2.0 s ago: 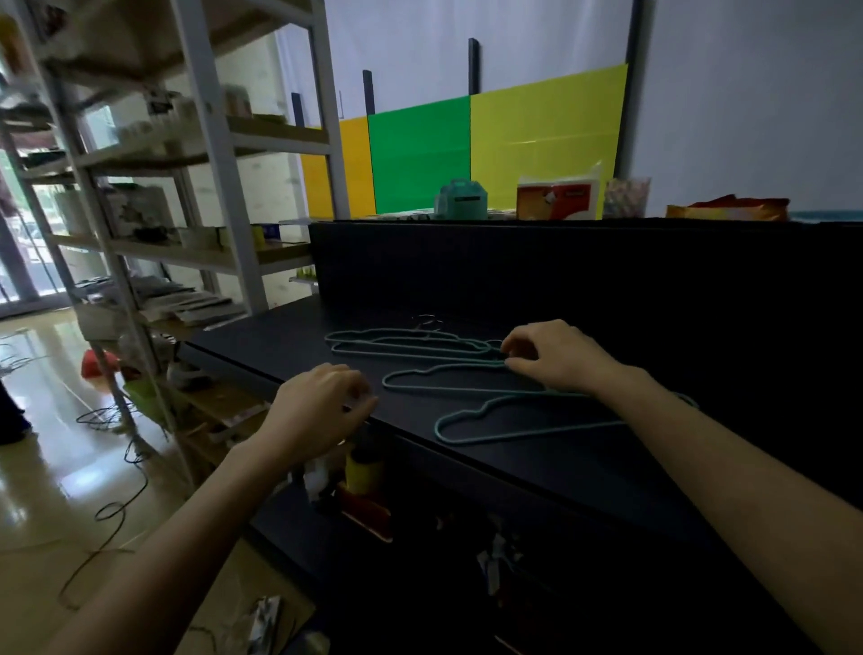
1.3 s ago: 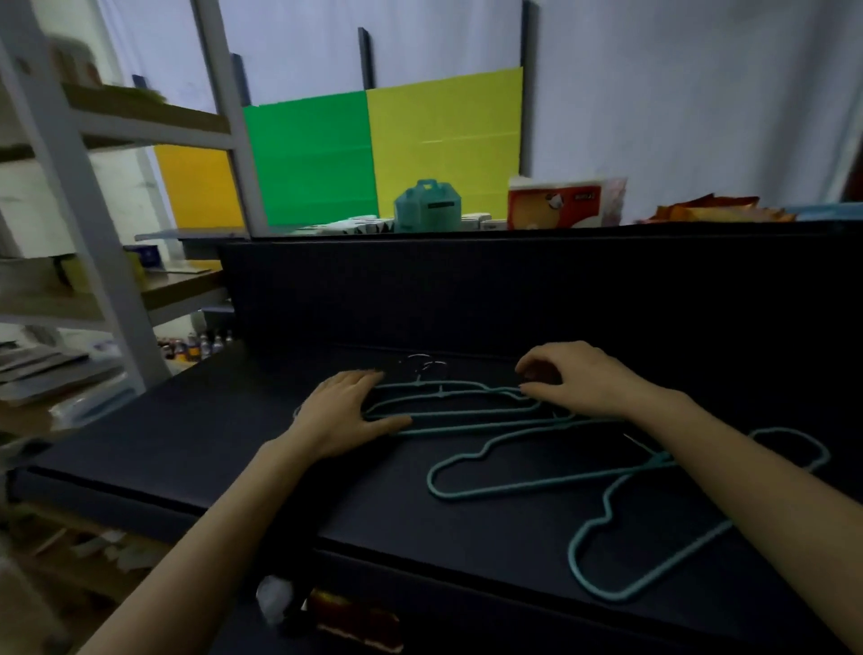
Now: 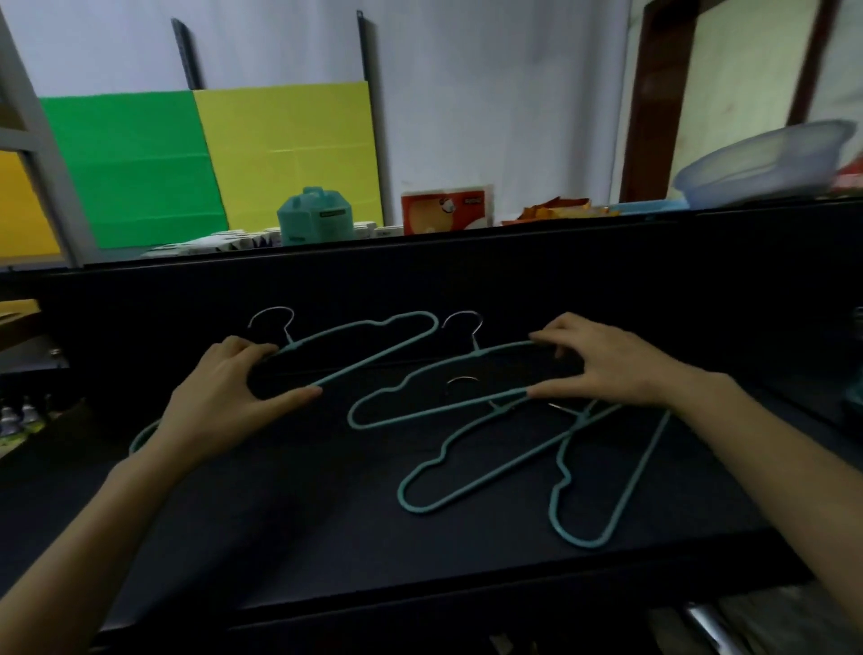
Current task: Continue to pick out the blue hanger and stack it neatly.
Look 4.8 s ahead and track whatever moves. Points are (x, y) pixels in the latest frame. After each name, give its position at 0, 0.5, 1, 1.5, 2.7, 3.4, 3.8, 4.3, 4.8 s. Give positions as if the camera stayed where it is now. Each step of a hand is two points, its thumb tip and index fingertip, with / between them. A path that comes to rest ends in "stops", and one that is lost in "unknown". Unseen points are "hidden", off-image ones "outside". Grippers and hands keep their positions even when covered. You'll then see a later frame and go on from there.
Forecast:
teal clothes hanger: (290, 371) (551, 345) (847, 373) outside hidden hidden hidden hidden hidden
teal clothes hanger: (479, 382) outside outside outside outside hidden hidden hidden hidden
teal clothes hanger: (512, 443) (512, 443) (512, 443) (512, 443) (512, 443) (512, 443) (512, 443) (520, 428) (465, 419)
teal clothes hanger: (614, 452) (614, 452) (614, 452) (614, 452) (614, 452) (614, 452) (614, 452) (592, 445) (603, 452)
left hand: (328, 390)/(279, 342) (629, 366)/(555, 310) outside/(861, 331) outside outside/(836, 371) outside/(827, 533) (610, 484)/(560, 460) (621, 432)/(503, 393) (540, 425)/(472, 382)
right hand: (528, 389)/(521, 330) outside outside outside outside outside (730, 426)/(680, 385) (682, 429)/(640, 367) (695, 445)/(638, 397)

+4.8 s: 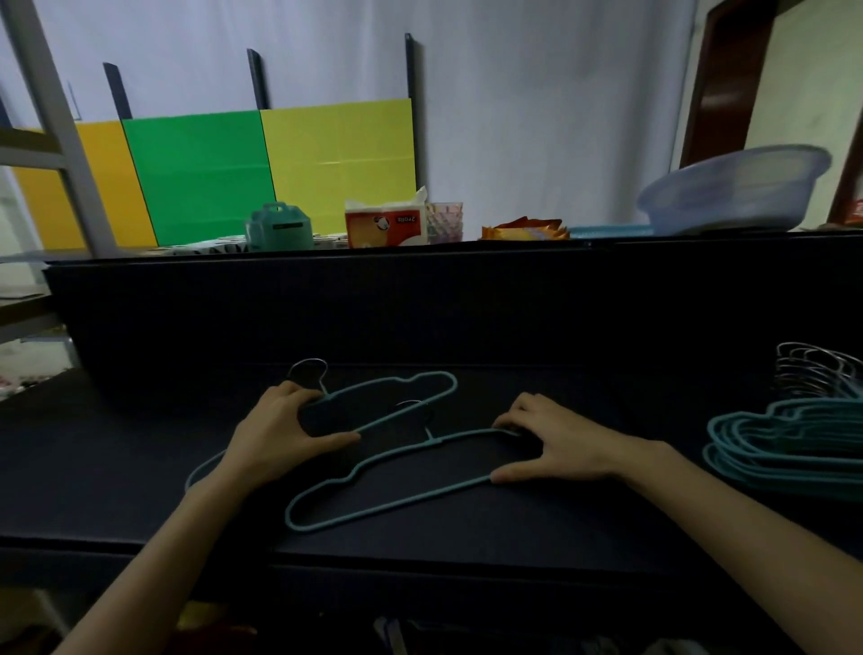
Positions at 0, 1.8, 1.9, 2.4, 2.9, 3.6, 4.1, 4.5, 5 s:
teal clothes hanger: (324, 420) outside outside hidden hidden hidden hidden hidden hidden
teal clothes hanger: (429, 469) outside outside outside outside hidden hidden hidden hidden
stack of teal hangers: (798, 448) (798, 448) (798, 448) (798, 448) (810, 449) (799, 451) (800, 455) (801, 455) (815, 457)
left hand: (359, 433)/(327, 387) outside outside (757, 374)/(737, 378) (764, 423)/(730, 418) (724, 431)/(705, 411) (747, 444)/(748, 431) (738, 435)/(737, 430) (734, 366)/(762, 420)
right hand: (486, 473)/(485, 422) outside outside outside outside outside outside outside outside

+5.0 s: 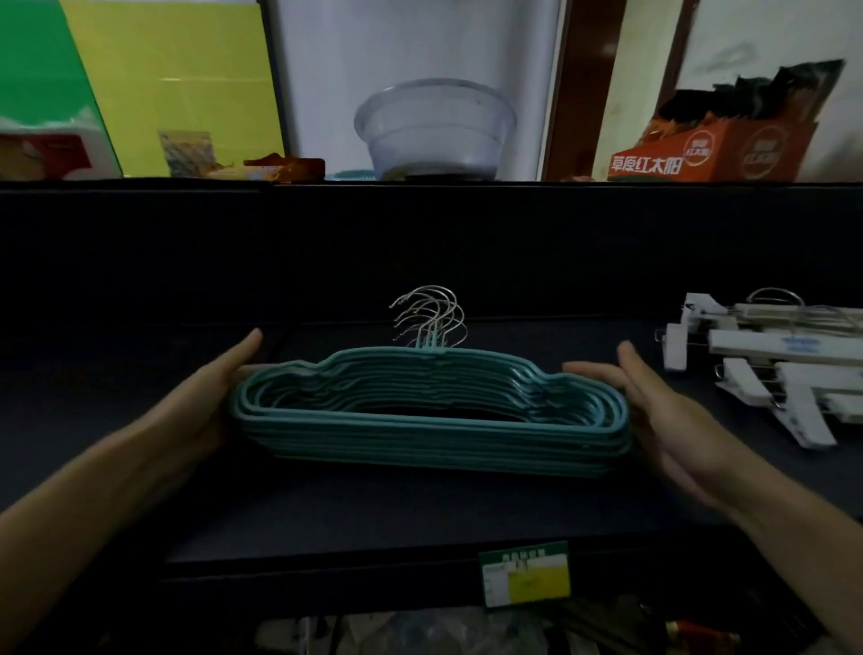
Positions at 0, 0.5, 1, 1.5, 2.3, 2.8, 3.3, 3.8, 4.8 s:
stack of teal hangers: (431, 409) (440, 412) (446, 409) (441, 409) (458, 411) stops
left hand: (275, 326)/(320, 380) (252, 318)/(330, 367) (250, 321)/(329, 367) (294, 414)/(307, 405) (307, 385)/(303, 381) (325, 403)/(301, 402) (320, 401)/(281, 402) (264, 312)/(337, 366) (270, 346)/(323, 365)
right hand: (614, 341)/(552, 367) (638, 344)/(568, 348) (637, 351)/(571, 361) (574, 413)/(571, 425) (578, 429)/(603, 404) (549, 424)/(584, 404) (565, 421)/(602, 410) (652, 327)/(575, 342) (626, 350)/(563, 378)

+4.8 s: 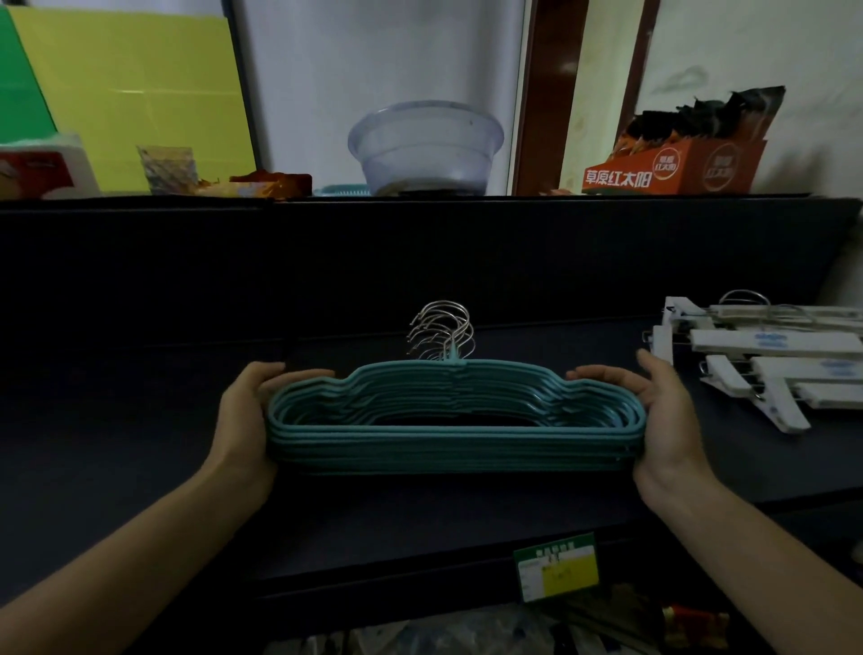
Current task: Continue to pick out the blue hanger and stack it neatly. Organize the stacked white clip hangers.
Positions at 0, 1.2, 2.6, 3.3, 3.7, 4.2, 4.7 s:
stack of teal hangers: (454, 417) (344, 404) stops
white clip hanger: hidden hidden (834, 333) (851, 337) outside (860, 336) (841, 299)
white clip hanger: hidden hidden (852, 300) (862, 303) outside outside outside
left hand: (288, 362)/(341, 379) (482, 286)/(495, 278) (793, 322)/(744, 305) (817, 321)/(785, 317) outside/(815, 317) (848, 340)/(825, 319) (842, 309)/(788, 289)
right hand: (628, 351)/(572, 380) (687, 318)/(675, 318) (857, 314)/(817, 289) outside/(858, 312) outside/(853, 298) outside/(841, 263) outside

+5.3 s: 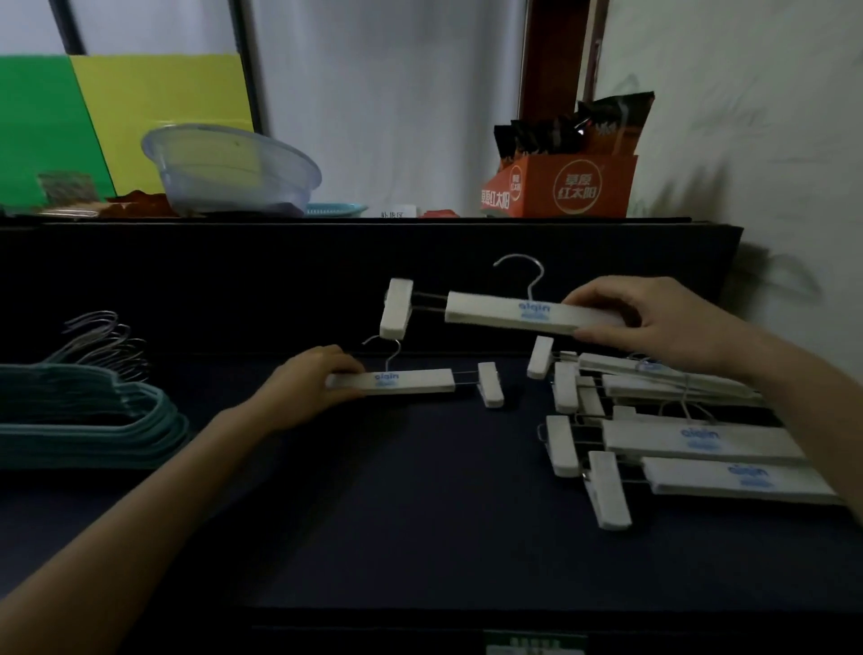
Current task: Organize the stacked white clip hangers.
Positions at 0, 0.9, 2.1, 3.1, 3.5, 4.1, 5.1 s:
white clip hanger: (533, 315) (381, 414) (402, 393) stops
white clip hanger: (701, 440) (701, 440) (701, 438) (643, 357) (407, 426) (397, 422) (395, 421)
white clip hanger: (654, 371) (654, 371) (658, 370) (700, 265) (610, 280) (464, 467) (385, 468)
left hand: (364, 388)/(367, 367) (366, 352)/(366, 352) (655, 422)/(633, 405) (617, 361)/(602, 335) (374, 444)/(385, 417) (377, 430)/(373, 424) (380, 373)/(388, 367)
right hand: (571, 331)/(553, 304) (412, 421)/(409, 399) (710, 388)/(694, 375) (745, 292)/(743, 265) (659, 320)/(651, 283) (571, 508)/(525, 439) (443, 468)/(435, 419)

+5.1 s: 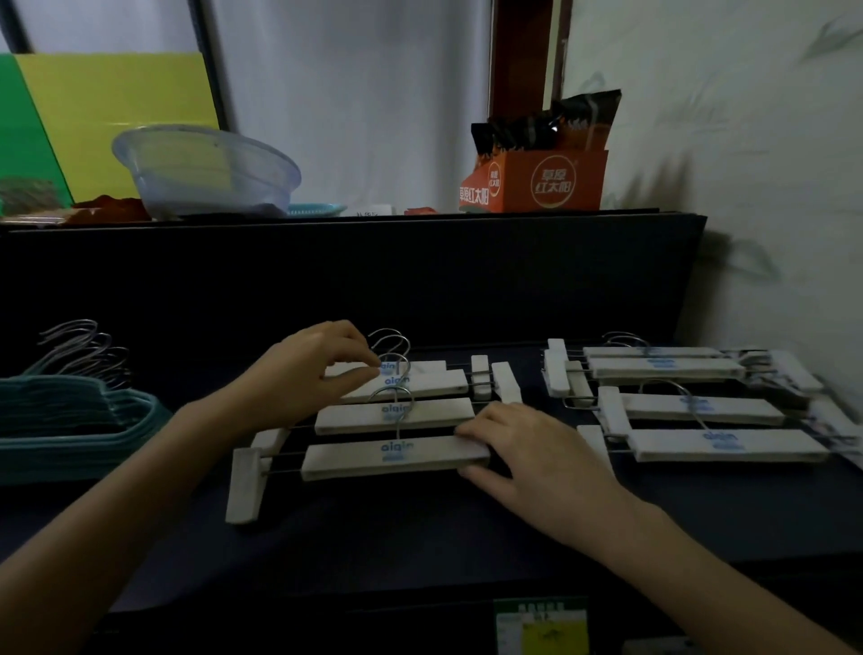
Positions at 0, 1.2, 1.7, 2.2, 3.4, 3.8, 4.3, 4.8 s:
white clip hanger: (395, 455) (418, 449) stops
white clip hanger: (724, 444) (744, 442) (608, 427) (397, 525) (423, 513) stops
white clip hanger: (663, 367) (711, 290) (804, 253) (674, 300) (729, 291) (675, 315) (617, 352) (656, 356)
white clip hanger: (699, 408) (699, 408) (699, 408) (699, 408) (690, 408) (722, 443) (798, 505) (797, 507)
white clip hanger: hidden (670, 374) (670, 374) (670, 374) (675, 371) (696, 400) (758, 445) (740, 447)
white clip hanger: (653, 352) (653, 352) (653, 352) (653, 352) (659, 353) (668, 379) (713, 417) (705, 415)
left hand: (379, 367)/(386, 361) (729, 450)/(707, 417) (601, 441)/(586, 402) (383, 548)/(401, 494) (677, 420)/(659, 338) (710, 455)/(694, 382) (777, 520)/(754, 423) (734, 428)/(712, 378)
right hand: (448, 453)/(436, 408) (733, 308)/(724, 284) (859, 270)/(797, 250) (723, 323)/(682, 295) (747, 313)/(738, 292) (694, 326)/(681, 306) (637, 357)/(620, 341) (736, 345)/(714, 338)

